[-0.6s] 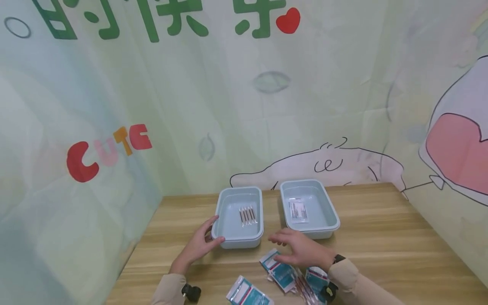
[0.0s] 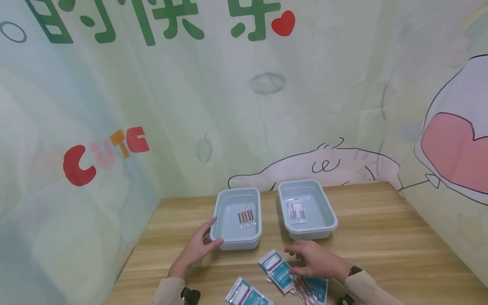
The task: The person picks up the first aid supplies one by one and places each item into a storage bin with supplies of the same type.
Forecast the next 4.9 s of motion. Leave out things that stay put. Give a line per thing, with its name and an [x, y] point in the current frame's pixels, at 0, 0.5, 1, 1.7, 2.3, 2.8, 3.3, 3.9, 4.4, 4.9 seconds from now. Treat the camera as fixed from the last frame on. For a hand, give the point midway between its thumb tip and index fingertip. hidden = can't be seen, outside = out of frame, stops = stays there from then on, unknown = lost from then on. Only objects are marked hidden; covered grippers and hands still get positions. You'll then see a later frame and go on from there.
clear pack of brown cotton swabs: [305, 291] [305, 291] [305, 291] [300, 275] [295, 268] [286, 256] [277, 246] [273, 232] [268, 225] [261, 218]
right hand: [277, 260] [280, 267] [282, 272] [284, 271] [282, 264] [272, 253] [262, 240] [255, 224] [250, 215] [244, 208]

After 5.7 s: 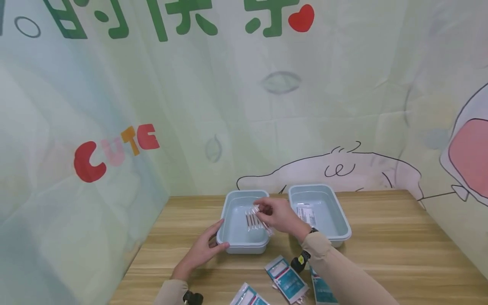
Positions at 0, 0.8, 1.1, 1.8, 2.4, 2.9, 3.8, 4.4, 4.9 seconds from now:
clear pack of brown cotton swabs: [263, 221] [248, 234] stops
right hand: [246, 208] [241, 203] [241, 204] [253, 210] [265, 224] [269, 239] [282, 256] [284, 266] [285, 277]

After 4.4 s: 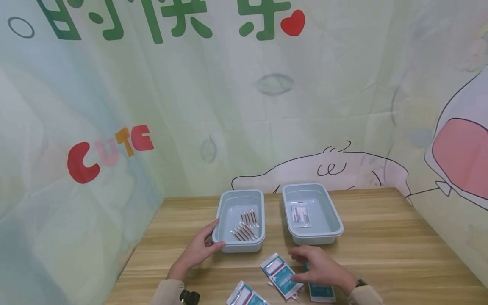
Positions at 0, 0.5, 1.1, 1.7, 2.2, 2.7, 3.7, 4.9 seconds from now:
clear pack of brown cotton swabs: hidden hidden hidden [291, 275] [286, 271] [284, 267] [284, 258] [277, 246]
teal and white packet: [281, 275] [281, 275] [281, 275] [274, 280] [272, 287] [269, 289] stops
right hand: [279, 263] [280, 273] [278, 280] [283, 278] [283, 274] [283, 268] [282, 259] [275, 248]

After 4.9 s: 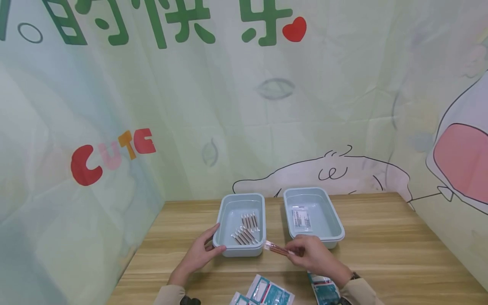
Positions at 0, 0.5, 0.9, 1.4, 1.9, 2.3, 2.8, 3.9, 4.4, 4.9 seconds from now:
clear pack of brown cotton swabs: [278, 250] [275, 243] [272, 237] [267, 229] [262, 222] [260, 220] [254, 219] [246, 234] stops
right hand: [275, 252] [272, 247] [270, 240] [265, 233] [259, 227] [256, 225] [250, 223] [248, 212] [252, 211] [269, 206]

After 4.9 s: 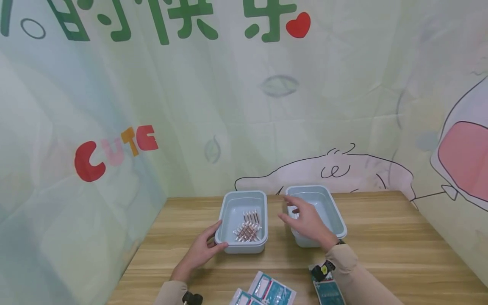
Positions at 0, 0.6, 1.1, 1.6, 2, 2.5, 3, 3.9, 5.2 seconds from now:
right hand: [271, 204] [293, 199] [307, 197] [317, 201] [321, 201] [326, 204] [328, 207] [327, 211] [328, 212]

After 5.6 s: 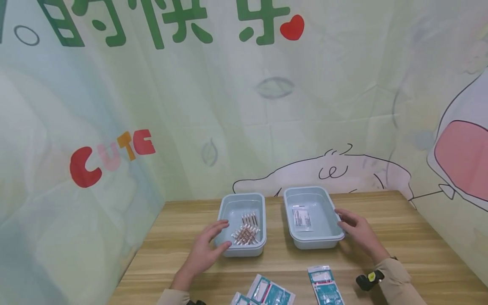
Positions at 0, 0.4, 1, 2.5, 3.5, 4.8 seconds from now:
left hand: [222, 232] [233, 240] [243, 253] [256, 282] [258, 282] [255, 290]

